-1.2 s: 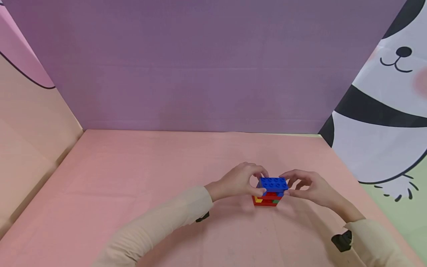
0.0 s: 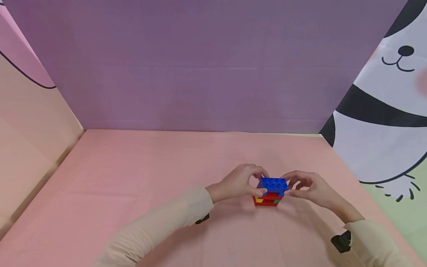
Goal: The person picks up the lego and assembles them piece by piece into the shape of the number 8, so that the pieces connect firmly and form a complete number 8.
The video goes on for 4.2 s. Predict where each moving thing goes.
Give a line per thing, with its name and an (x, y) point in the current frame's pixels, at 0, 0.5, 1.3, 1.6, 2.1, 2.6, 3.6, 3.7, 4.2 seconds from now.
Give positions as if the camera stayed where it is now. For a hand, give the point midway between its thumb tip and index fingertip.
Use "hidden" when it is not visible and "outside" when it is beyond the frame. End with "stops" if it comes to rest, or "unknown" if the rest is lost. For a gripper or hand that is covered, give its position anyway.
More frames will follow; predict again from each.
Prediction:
long blue lego brick: (274, 185) (274, 185) (274, 185) (274, 185) (274, 185) (275, 184) (273, 180) (273, 178) (271, 173)
left hand: (274, 184) (274, 184) (274, 184) (273, 183) (273, 183) (273, 183) (272, 179) (272, 178) (270, 172)
right hand: (289, 183) (289, 183) (289, 183) (290, 183) (290, 183) (290, 183) (288, 178) (289, 177) (285, 174)

